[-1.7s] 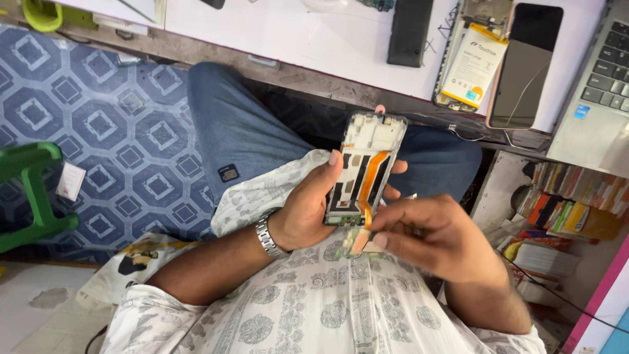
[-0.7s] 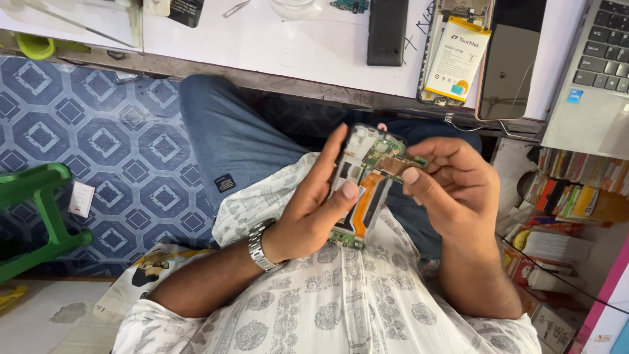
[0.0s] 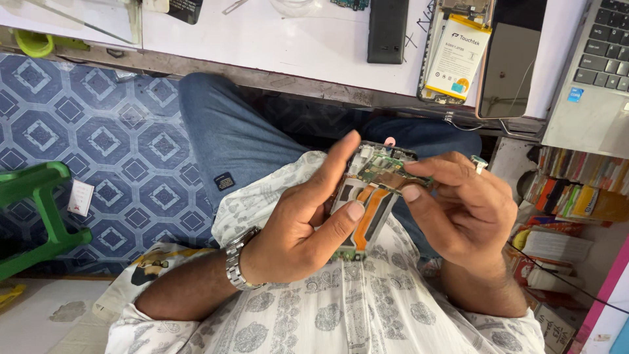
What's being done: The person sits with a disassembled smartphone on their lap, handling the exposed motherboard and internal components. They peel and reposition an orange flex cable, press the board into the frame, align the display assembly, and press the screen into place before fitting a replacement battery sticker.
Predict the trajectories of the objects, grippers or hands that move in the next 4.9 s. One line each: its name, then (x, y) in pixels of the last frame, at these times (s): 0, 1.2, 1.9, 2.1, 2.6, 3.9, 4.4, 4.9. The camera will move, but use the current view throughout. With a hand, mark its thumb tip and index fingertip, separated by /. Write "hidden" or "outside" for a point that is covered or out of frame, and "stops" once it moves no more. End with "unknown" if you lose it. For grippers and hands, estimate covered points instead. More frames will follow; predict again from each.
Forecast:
open phone chassis with orange flex cable: (368, 202) (355, 219) (356, 218) (355, 218) (346, 220) (339, 212) (337, 209) (334, 208)
green motherboard with copper shielding: (393, 177) (368, 188) (369, 186) (367, 185) (345, 192) (334, 181) (325, 179) (321, 177)
left hand: (355, 210)/(353, 137) (344, 204)/(354, 183) (344, 203)/(354, 160) (343, 201)/(355, 158) (324, 205)/(335, 167) (317, 184)/(326, 176) (309, 181)/(323, 177) (306, 178)/(320, 173)
right hand: (408, 186)/(415, 164) (375, 200)/(392, 177) (372, 197)/(394, 176) (375, 193)/(393, 173) (357, 197)/(371, 182) (328, 204)/(332, 198) (322, 199)/(320, 198) (320, 196)/(314, 189)

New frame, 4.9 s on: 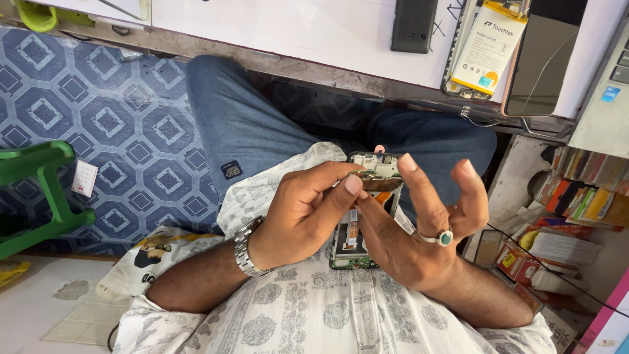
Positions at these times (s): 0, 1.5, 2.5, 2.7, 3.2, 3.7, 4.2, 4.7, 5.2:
open phone chassis with orange flex cable: (365, 209) (395, 188) (512, 43) (506, 47) (476, 36) stops
green motherboard with copper shielding: (374, 182) (555, 156) (613, 198) (599, 193) (500, 179) (424, 209) (458, 229) (445, 245) (475, 268)
left hand: (356, 185)/(371, 176) (433, 181)/(442, 146) (606, 5)/outside (598, 3)/outside (530, 200)/(562, 123) (407, 239)/(416, 174) (434, 248)/(451, 191) (410, 245)/(448, 216) (430, 273)/(476, 233)
right hand: (367, 204)/(361, 196) (596, 161)/(575, 166) outside outside (540, 180)/(538, 173) (427, 245)/(444, 184) (437, 261)/(463, 201) (417, 270)/(460, 202) (451, 291)/(526, 208)

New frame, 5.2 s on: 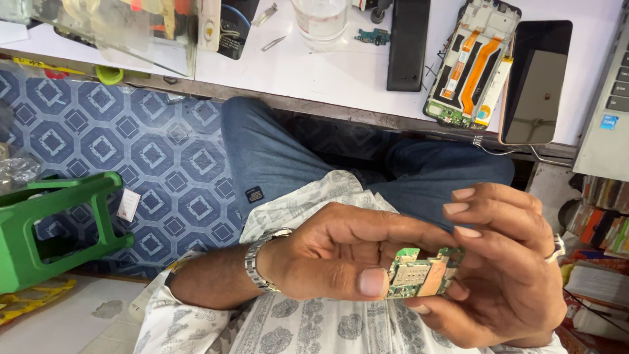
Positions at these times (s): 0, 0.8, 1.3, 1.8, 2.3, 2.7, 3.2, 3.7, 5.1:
green motherboard with copper shielding: (423, 274) (473, 314) (515, 338) outside outside outside (560, 350) (561, 348) (532, 259)
left hand: (377, 276)/(430, 246) (427, 320)/(499, 232) outside/(503, 246) outside/(559, 346) outside/(559, 350) outside/(555, 350) outside/(546, 322) outside/(554, 321) (460, 264)/(531, 239)
right hand: (408, 296)/(466, 224) (458, 337)/(524, 257) outside/(567, 280) outside/(587, 289) outside/(584, 282) outside/(591, 279) outside/(587, 276) outside/(599, 272) (519, 275)/(588, 210)

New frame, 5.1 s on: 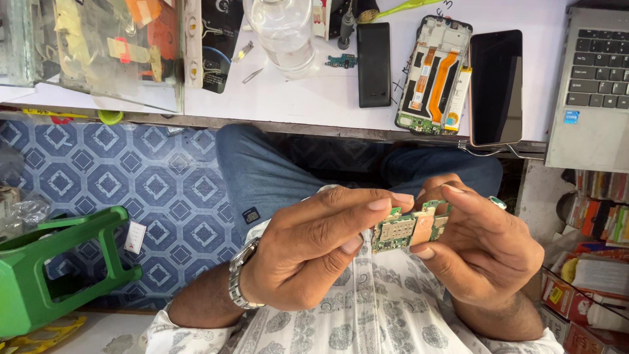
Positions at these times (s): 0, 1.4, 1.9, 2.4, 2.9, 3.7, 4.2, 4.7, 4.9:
green motherboard with copper shielding: (411, 228) (373, 261) (358, 246) (341, 260) (340, 257) (340, 256) (329, 267) (338, 284) (358, 283)
left hand: (354, 236)/(382, 207) (326, 274)/(335, 242) (315, 266)/(317, 221) (316, 294)/(290, 232) (315, 297)/(287, 228) (307, 278)/(283, 224) (311, 284)/(291, 228) (321, 313)/(299, 251) (333, 333)/(294, 247)
right hand: (422, 247)/(454, 188) (392, 276)/(421, 225) (378, 271)/(407, 213) (367, 282)/(389, 223) (367, 283)/(387, 225) (370, 280)/(387, 216) (364, 286)/(327, 250) (373, 308)/(340, 277) (373, 306)/(334, 274)

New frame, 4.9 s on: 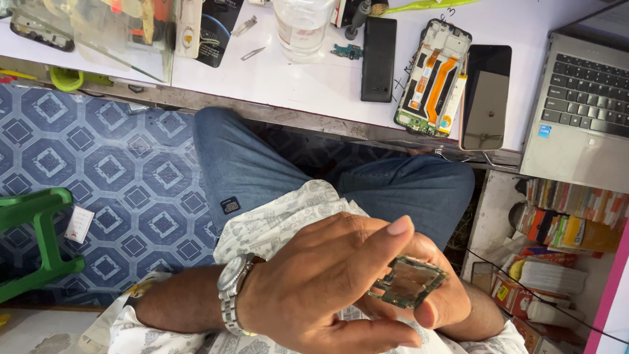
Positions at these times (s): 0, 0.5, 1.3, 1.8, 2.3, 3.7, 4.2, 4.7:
green motherboard with copper shielding: (407, 282) (442, 271) (443, 347) outside (445, 349) (418, 289) (418, 291) (419, 294)
left hand: (409, 344)/(395, 230) (424, 317)/(432, 255) outside/(441, 318) outside/(469, 306) outside/(455, 309) (415, 331)/(427, 238) (415, 336)/(429, 244) (419, 339)/(434, 253)
right hand: (434, 309)/(371, 272) (438, 302)/(368, 262) outside/(469, 281) outside/(501, 288) outside/(497, 297) (438, 309)/(468, 231) (438, 306)/(464, 231) (435, 301)/(463, 229)

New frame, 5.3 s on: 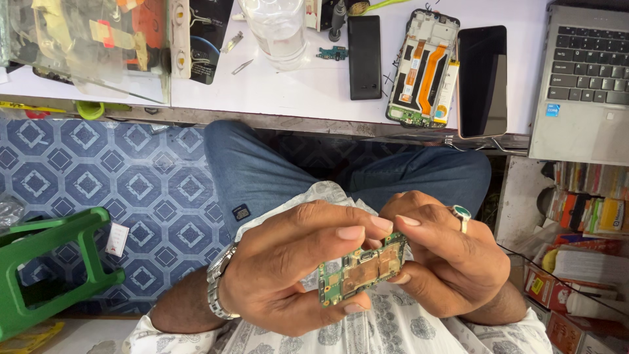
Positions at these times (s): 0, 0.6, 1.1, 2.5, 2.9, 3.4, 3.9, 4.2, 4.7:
green motherboard with copper shielding: (362, 269) (362, 259) (363, 253) (355, 219) (366, 223) (367, 221) (368, 215) (372, 213) (381, 211)
left hand: (366, 311)/(357, 228) (364, 300)/(356, 218) (360, 290)/(355, 210) (357, 259)/(350, 182) (363, 255)/(356, 184) (358, 263)/(355, 182) (353, 255)/(343, 180) (356, 253)/(347, 180) (367, 236)/(361, 169)
right hand: (387, 281)/(402, 213) (398, 265)/(412, 225) (384, 244)/(381, 231) (406, 220)/(417, 204) (382, 244)/(398, 179) (383, 244)/(400, 183) (382, 240)/(403, 182) (388, 236)/(408, 180) (385, 252)/(408, 191)

